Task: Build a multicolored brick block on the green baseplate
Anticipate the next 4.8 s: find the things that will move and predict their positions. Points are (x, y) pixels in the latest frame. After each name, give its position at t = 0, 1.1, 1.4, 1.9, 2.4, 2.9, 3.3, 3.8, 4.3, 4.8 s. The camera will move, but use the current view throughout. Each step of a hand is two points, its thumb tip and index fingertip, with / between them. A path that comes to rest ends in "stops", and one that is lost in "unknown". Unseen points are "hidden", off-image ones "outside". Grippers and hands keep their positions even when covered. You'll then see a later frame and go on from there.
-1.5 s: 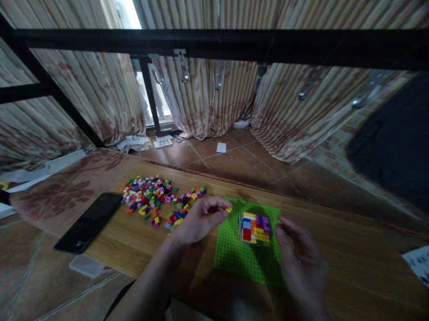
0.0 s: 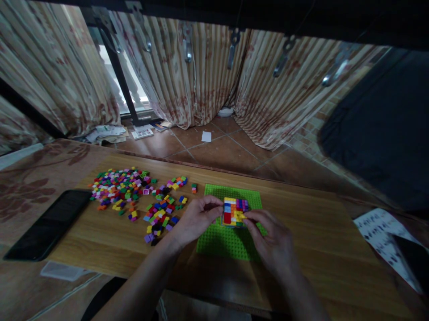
left hand: (225, 211)/(225, 210) (224, 211)/(224, 211) (225, 211)/(225, 212) (230, 208)/(224, 207) (229, 207)/(223, 207) (228, 207)/(222, 208) (231, 215)/(226, 206) (189, 193)/(193, 195) (173, 192)/(174, 187) (172, 192)/(177, 189)
right hand: (245, 220)/(242, 219) (240, 215)/(246, 217) (238, 214)/(245, 217) (239, 207)/(246, 216) (238, 207)/(246, 218) (262, 203)/(259, 219) (253, 205)/(244, 210) (261, 205)/(256, 209) (254, 207)/(253, 208) (254, 208)/(252, 208)

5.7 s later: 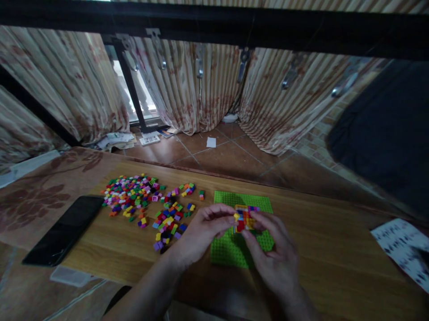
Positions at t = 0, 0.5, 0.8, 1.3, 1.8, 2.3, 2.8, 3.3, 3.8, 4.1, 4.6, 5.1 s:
small yellow brick: (237, 216) (244, 224) (268, 216) (258, 220) stops
left hand: (239, 220)/(237, 218) (247, 228)/(243, 225) (248, 225)/(245, 229) (242, 220)/(239, 222) (242, 221)/(238, 223) (242, 221)/(239, 224) (241, 220)/(238, 224) (241, 220)/(237, 224) (225, 212)/(225, 215) (187, 198)/(189, 199) (184, 209)/(188, 208) (223, 214)/(225, 211)
right hand: (247, 231)/(248, 215) (245, 233)/(241, 226) (268, 222)/(267, 217) (260, 224)/(256, 220) (258, 226)/(254, 219) (262, 222)/(255, 220) (263, 214)/(261, 214) (258, 215)/(256, 213) (256, 216)/(255, 214) (267, 215)/(258, 217) (269, 215)/(261, 216) (255, 225)/(256, 218)

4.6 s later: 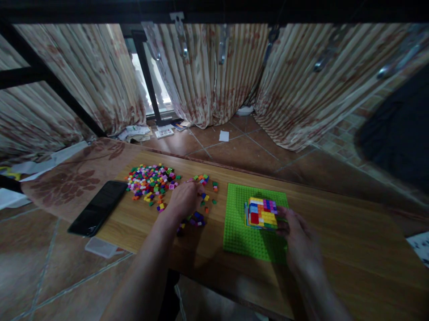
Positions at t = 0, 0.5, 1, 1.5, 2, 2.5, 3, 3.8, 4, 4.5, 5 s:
dark blue brick: hidden (240, 199) (262, 214) (277, 212) (278, 213) (276, 213) (277, 214) stops
left hand: (199, 198)/(203, 197) (239, 204)/(241, 201) (259, 224)/(266, 221) (249, 209)/(251, 204) (250, 210)/(254, 207) (250, 210)/(253, 208) (249, 208)/(251, 209) (229, 197)/(233, 199) (202, 203)/(205, 202) (182, 220)/(193, 213) (187, 216)/(192, 215)
right hand: (287, 209)/(276, 210) (272, 217)/(273, 210) (263, 220)/(261, 216) (279, 213)/(278, 215) (286, 206)/(278, 213) (277, 212)/(276, 214) (280, 210)/(278, 216) (292, 210)/(294, 215) (294, 210)/(297, 215) (294, 213)/(296, 216) (291, 212)/(292, 214)

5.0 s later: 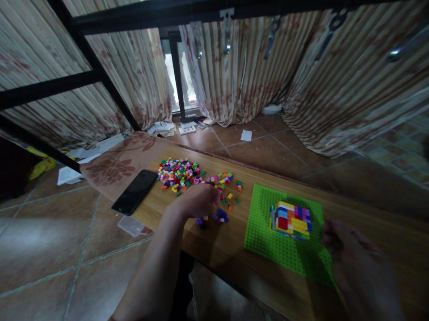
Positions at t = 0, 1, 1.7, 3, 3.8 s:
small lavender brick: hidden (275, 217) (310, 232) (290, 227) (291, 227)
left hand: (211, 210)/(215, 209) (280, 224)/(271, 221) (282, 215)/(276, 220) (282, 218)/(278, 224) (282, 218)/(279, 224)
right hand: (329, 222)/(330, 226) (302, 240)/(304, 228) (309, 234)/(304, 224) (293, 234)/(291, 224) (296, 231)/(291, 227)

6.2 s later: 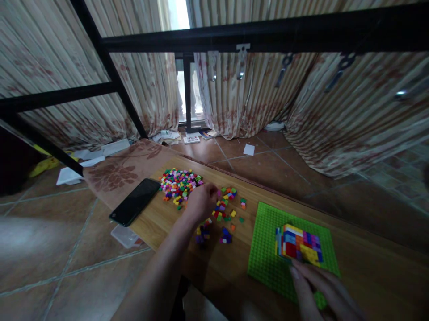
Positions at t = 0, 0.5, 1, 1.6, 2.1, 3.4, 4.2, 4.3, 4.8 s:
light blue brick: hidden hidden hidden (288, 248) (305, 264) (308, 257) (363, 277) (371, 301) hidden
lime green brick: hidden hidden hidden (284, 241) hidden hidden (270, 231) (279, 236) (307, 272)
left hand: (216, 194)/(219, 196) (208, 200)/(209, 202) (208, 204)/(211, 203) (291, 250)/(292, 244) (311, 263)/(303, 260) (247, 226)/(252, 233) (269, 233)/(277, 235) (275, 237)/(284, 237) (315, 286)/(328, 270)

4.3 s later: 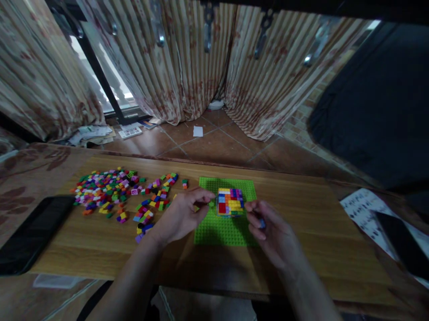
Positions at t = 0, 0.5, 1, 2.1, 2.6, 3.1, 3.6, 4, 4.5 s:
lime green brick: (212, 204) (229, 224) (194, 242) (182, 217) stops
purple brick: hidden hidden hidden hidden (222, 244) (239, 213) (231, 211) stops
left hand: (206, 207)/(214, 204) (229, 233)/(237, 216) (130, 215)/(135, 214) (161, 252)/(162, 245) (226, 246)/(223, 232) (215, 229)/(213, 221) (221, 231)/(219, 219) stops
right hand: (258, 202)/(250, 209) (226, 230)/(225, 223) (193, 244)/(190, 243) (186, 245)/(177, 240) (223, 245)/(216, 245) (242, 215)/(237, 211) (229, 213)/(228, 210) (231, 215)/(225, 208) (235, 214)/(228, 210)

